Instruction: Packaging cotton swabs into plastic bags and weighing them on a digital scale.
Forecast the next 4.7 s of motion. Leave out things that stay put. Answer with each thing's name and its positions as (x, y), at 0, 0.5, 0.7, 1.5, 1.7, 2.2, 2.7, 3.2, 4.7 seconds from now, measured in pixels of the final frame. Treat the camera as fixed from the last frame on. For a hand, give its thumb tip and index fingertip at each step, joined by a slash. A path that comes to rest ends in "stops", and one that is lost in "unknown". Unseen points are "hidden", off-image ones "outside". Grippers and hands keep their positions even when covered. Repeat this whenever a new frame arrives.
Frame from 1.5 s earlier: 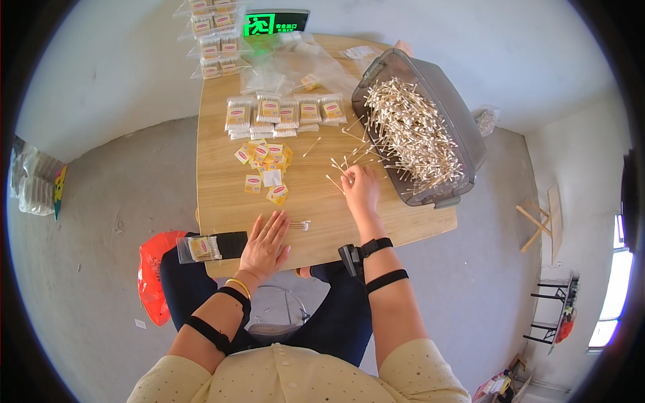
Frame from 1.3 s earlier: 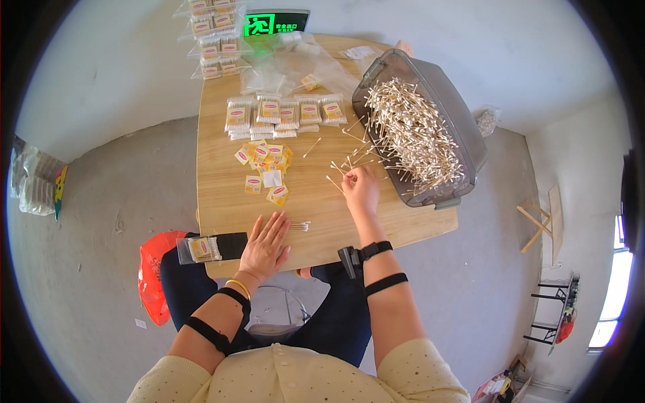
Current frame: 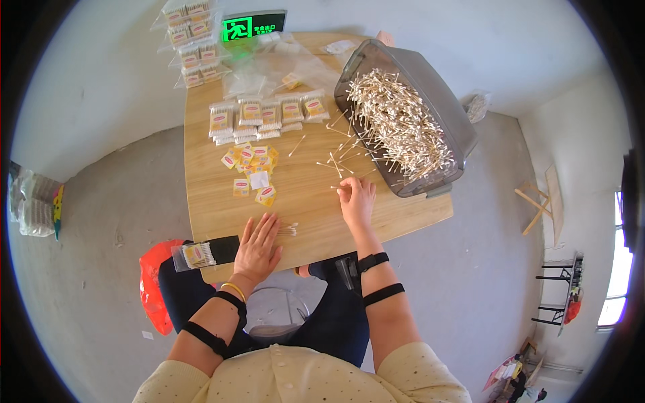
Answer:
small bunch of cotton swabs: hidden (328, 164) (328, 166) (324, 183) (323, 185) (294, 221) (294, 221) hidden hidden
right hand: (339, 188)/(344, 184) (331, 170)/(334, 167) (329, 169)/(333, 169) (329, 184)/(331, 183) (325, 188)/(329, 186) (340, 176)/(350, 170) (315, 208)/(319, 205) (303, 201)/(305, 197) (304, 240)/(315, 213)

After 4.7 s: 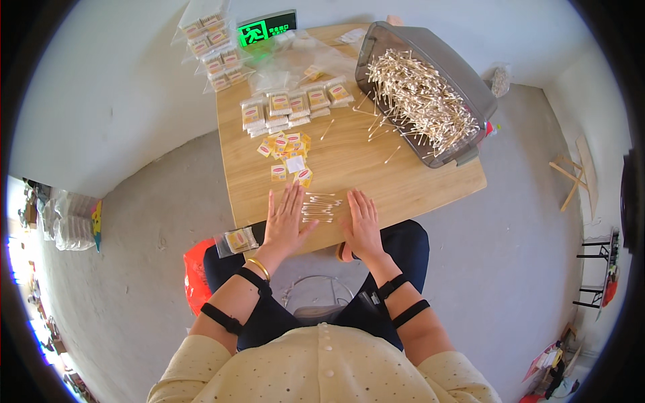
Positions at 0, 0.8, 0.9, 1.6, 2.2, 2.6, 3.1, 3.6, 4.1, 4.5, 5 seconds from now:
left hand: (318, 222)/(301, 188) (329, 222)/(318, 188) (328, 226)/(321, 193) (327, 228)/(303, 194) (310, 242)/(302, 216) (310, 242)/(304, 217) (311, 240)/(304, 213) (314, 235)/(304, 208) (316, 232)/(304, 207) (316, 229)/(304, 204) (294, 217)/(281, 196)
right hand: (343, 219)/(351, 192) (323, 225)/(339, 192) (326, 228)/(342, 194) (314, 227)/(329, 194) stops

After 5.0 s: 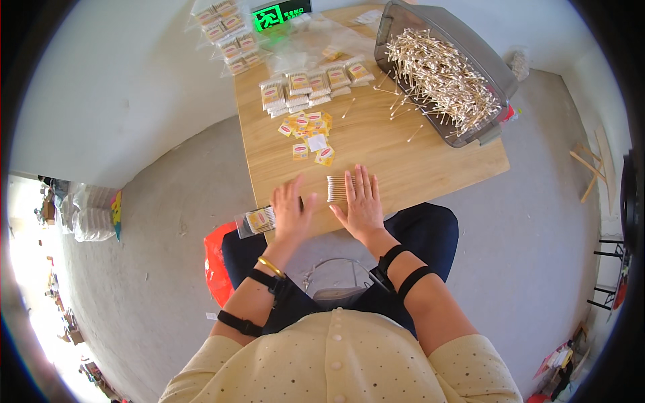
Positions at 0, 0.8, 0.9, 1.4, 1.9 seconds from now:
row of cotton swabs: (341, 188) (294, 210) (291, 211) (285, 213) (286, 213)
left hand: (315, 197)/(302, 176) (249, 206)/(256, 219) (248, 206)/(260, 216) (246, 206)/(261, 210) (249, 208)/(251, 220)
right hand: (332, 206)/(349, 172) (299, 221)/(296, 191) (298, 222)/(293, 193) (282, 231)/(281, 198) (290, 230)/(295, 192)

